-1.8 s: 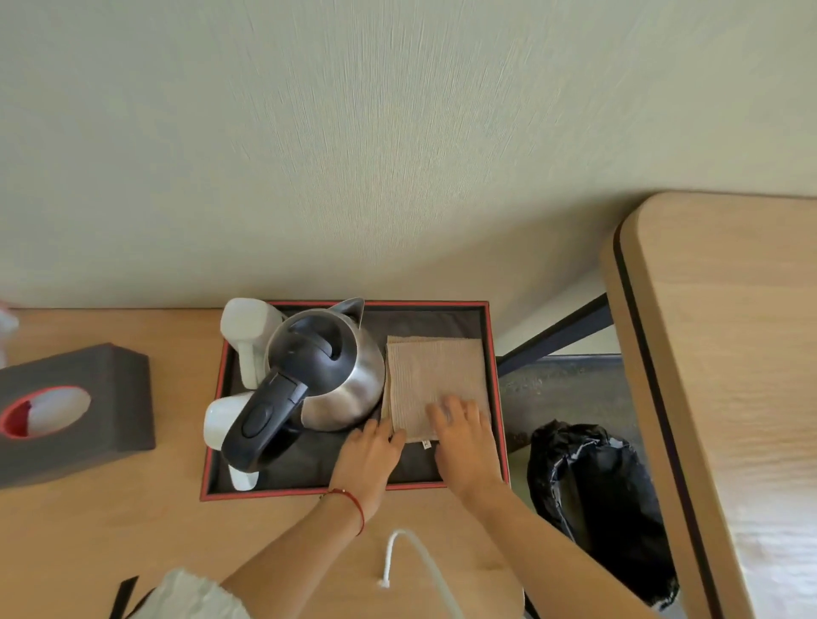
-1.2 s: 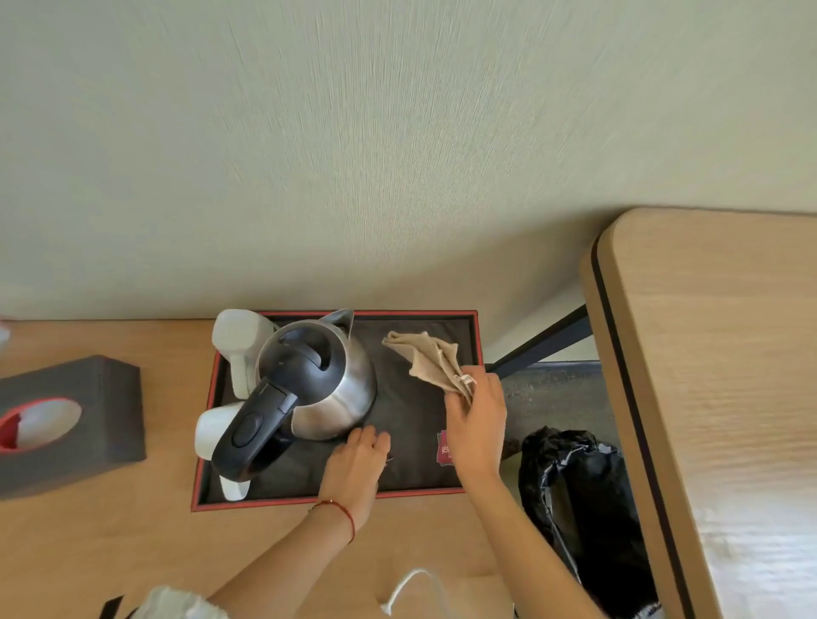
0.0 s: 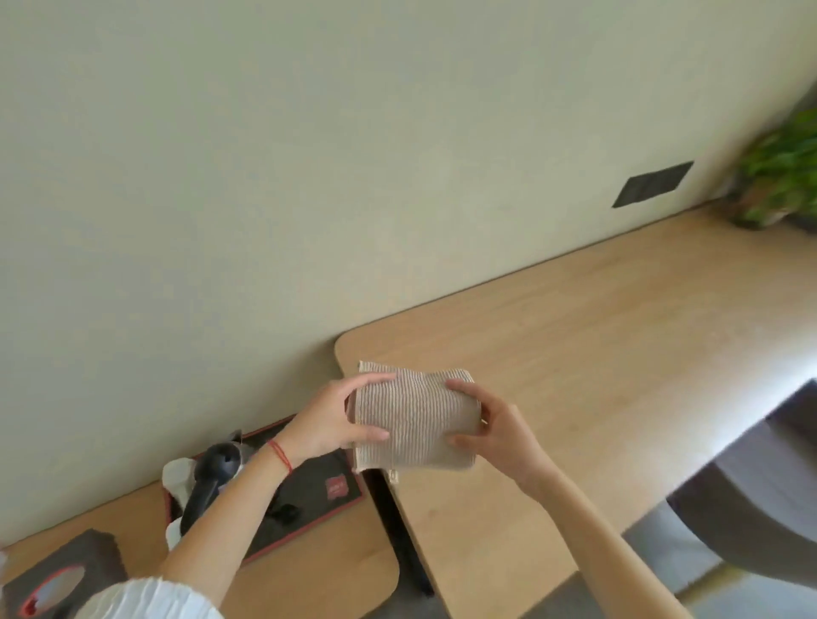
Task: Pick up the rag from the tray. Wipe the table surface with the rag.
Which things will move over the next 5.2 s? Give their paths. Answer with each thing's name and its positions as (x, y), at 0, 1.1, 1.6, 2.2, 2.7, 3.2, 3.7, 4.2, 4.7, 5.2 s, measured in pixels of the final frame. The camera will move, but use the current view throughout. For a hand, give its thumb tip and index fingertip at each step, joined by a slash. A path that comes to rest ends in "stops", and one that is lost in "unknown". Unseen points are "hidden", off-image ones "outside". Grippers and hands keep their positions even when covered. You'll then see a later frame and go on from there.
beige striped rag: (415, 419) (764, 371) (747, 368) (726, 333) (754, 346) (698, 327) (762, 309) (738, 348) (672, 313) (711, 312)
left hand: (394, 437)/(401, 376) (760, 377)/(731, 352) (703, 383)/(687, 368) (700, 381)/(676, 359) (701, 375)/(662, 361) (698, 377)/(661, 364) (698, 375)/(660, 363) (702, 374)/(662, 362) (688, 379)/(650, 366) (694, 372)/(653, 359)
right hand: (448, 443)/(441, 392) (761, 359)/(765, 336) (737, 369)/(721, 344) (706, 334)/(700, 312) (739, 363)/(725, 341) (678, 333)/(666, 313) (744, 312)/(733, 296) (725, 366)/(706, 347) (660, 318)/(644, 304) (698, 313)/(682, 297)

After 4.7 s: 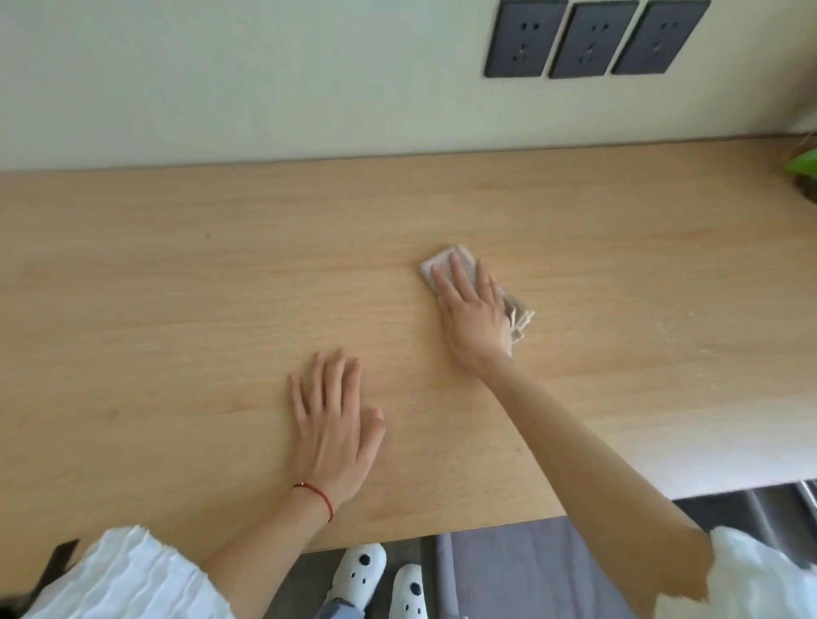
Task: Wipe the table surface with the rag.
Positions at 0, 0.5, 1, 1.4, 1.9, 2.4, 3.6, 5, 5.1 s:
beige striped rag: (474, 294) (543, 314) (408, 434) (369, 286) (441, 400) (417, 449) (689, 418) (726, 337) (684, 291)
left hand: (374, 409)/(354, 366) (372, 402)/(345, 356) (278, 423)/(266, 378) (272, 420)/(268, 381) (257, 422)/(250, 387) (282, 419)/(261, 383) (514, 393)/(488, 353) stops
right hand: (443, 296)/(436, 265) (518, 309)/(513, 273) (387, 465)/(361, 426) (333, 293)/(327, 263) (415, 417)/(396, 374) (405, 479)/(375, 436) (664, 429)/(650, 387) (702, 323)/(709, 295) (660, 280)/(662, 255)

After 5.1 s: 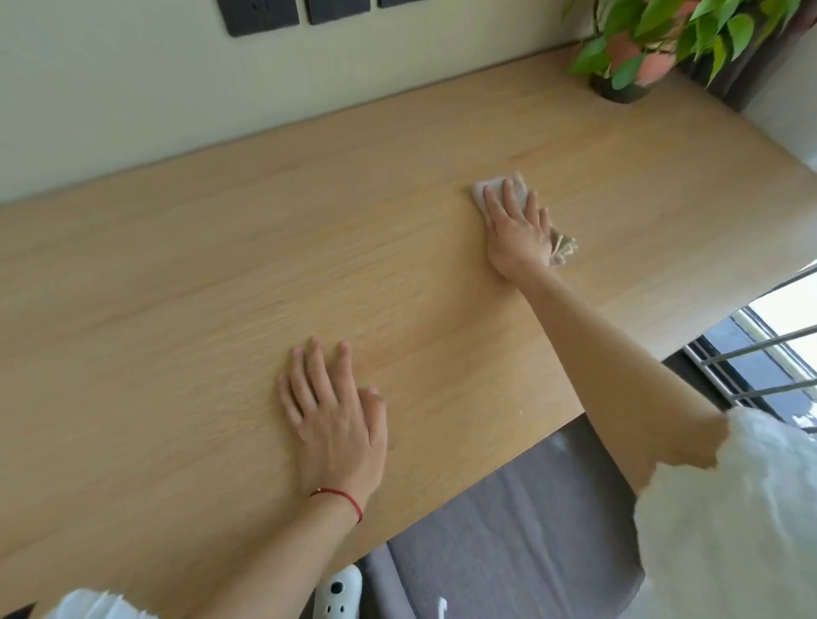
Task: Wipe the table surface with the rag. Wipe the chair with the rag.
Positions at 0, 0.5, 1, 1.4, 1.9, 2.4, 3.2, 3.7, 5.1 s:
beige striped rag: (518, 219) (524, 284) (532, 378) (593, 247) (454, 342) (335, 191) (454, 272) (542, 346) (598, 482)
left hand: (364, 389)/(340, 350) (363, 391)/(336, 355) (382, 356)/(351, 321) (384, 355)/(354, 321) (367, 355)/(343, 310) (282, 349)/(272, 319) (282, 352)/(268, 318) (274, 371)/(259, 331) (395, 586)/(379, 531)
right hand: (492, 215)/(490, 189) (522, 295)/(491, 261) (500, 390)/(485, 350) (567, 243)/(563, 214) (434, 368)/(411, 333) (305, 200)/(293, 176) (421, 282)/(413, 248) (509, 347)/(501, 313) (604, 461)/(613, 436)

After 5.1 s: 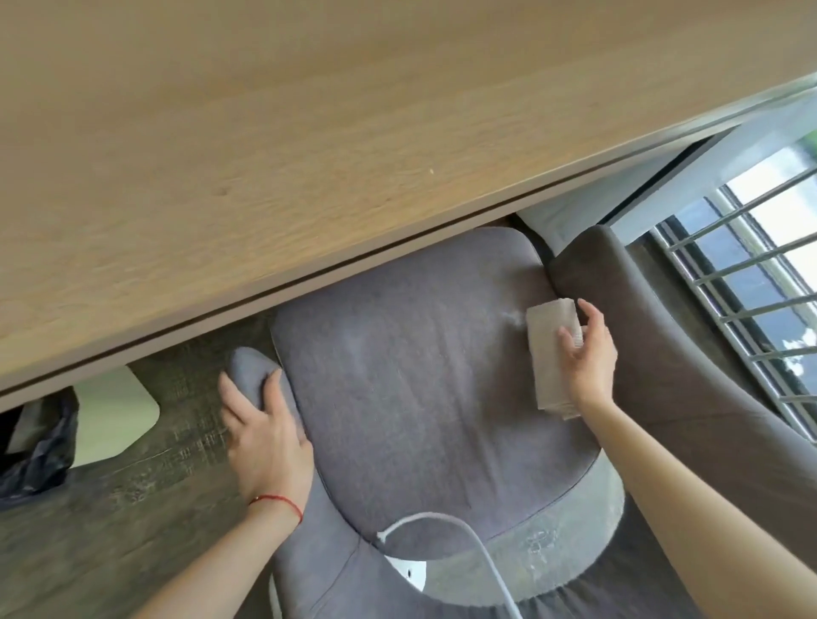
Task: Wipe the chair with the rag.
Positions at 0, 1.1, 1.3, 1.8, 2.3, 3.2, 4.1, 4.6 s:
beige striped rag: (554, 356) (555, 316) (516, 341) (498, 359) (523, 358) (510, 333) (508, 322) (523, 382)
right hand: (564, 331)/(578, 305) (561, 330)/(543, 296) (521, 355)/(495, 321) (508, 368)/(473, 340) (527, 364)/(494, 339) (520, 341)/(489, 311) (512, 329)/(492, 303) (527, 381)/(506, 348)

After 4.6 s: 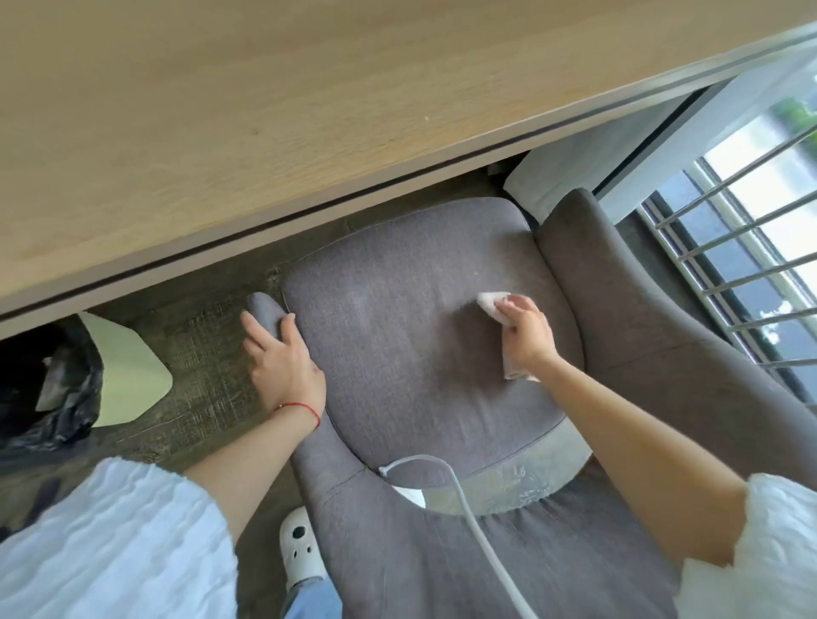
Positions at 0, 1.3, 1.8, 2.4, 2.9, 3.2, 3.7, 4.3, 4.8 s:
beige striped rag: (511, 332) outside outside outside outside outside outside outside outside
left hand: (299, 366)/(288, 323) outside outside outside outside outside outside outside outside
right hand: (513, 329)/(495, 302) outside outside outside outside outside outside outside outside

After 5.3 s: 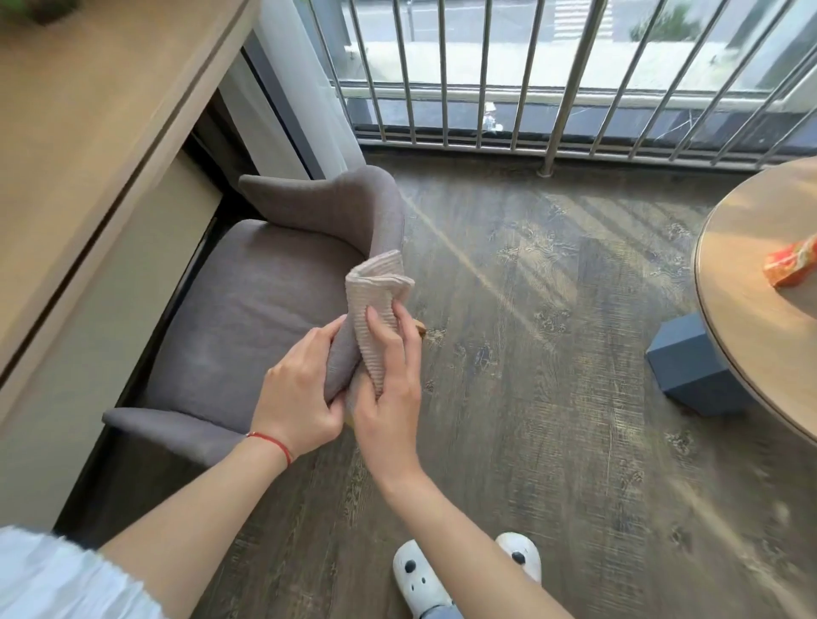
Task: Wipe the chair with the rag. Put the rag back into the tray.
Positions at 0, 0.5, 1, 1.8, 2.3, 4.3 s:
beige striped rag: (375, 319) (351, 417) (375, 437) hidden hidden outside
right hand: (360, 368)/(360, 310) (357, 447)/(342, 414) (393, 464)/(369, 427) unknown

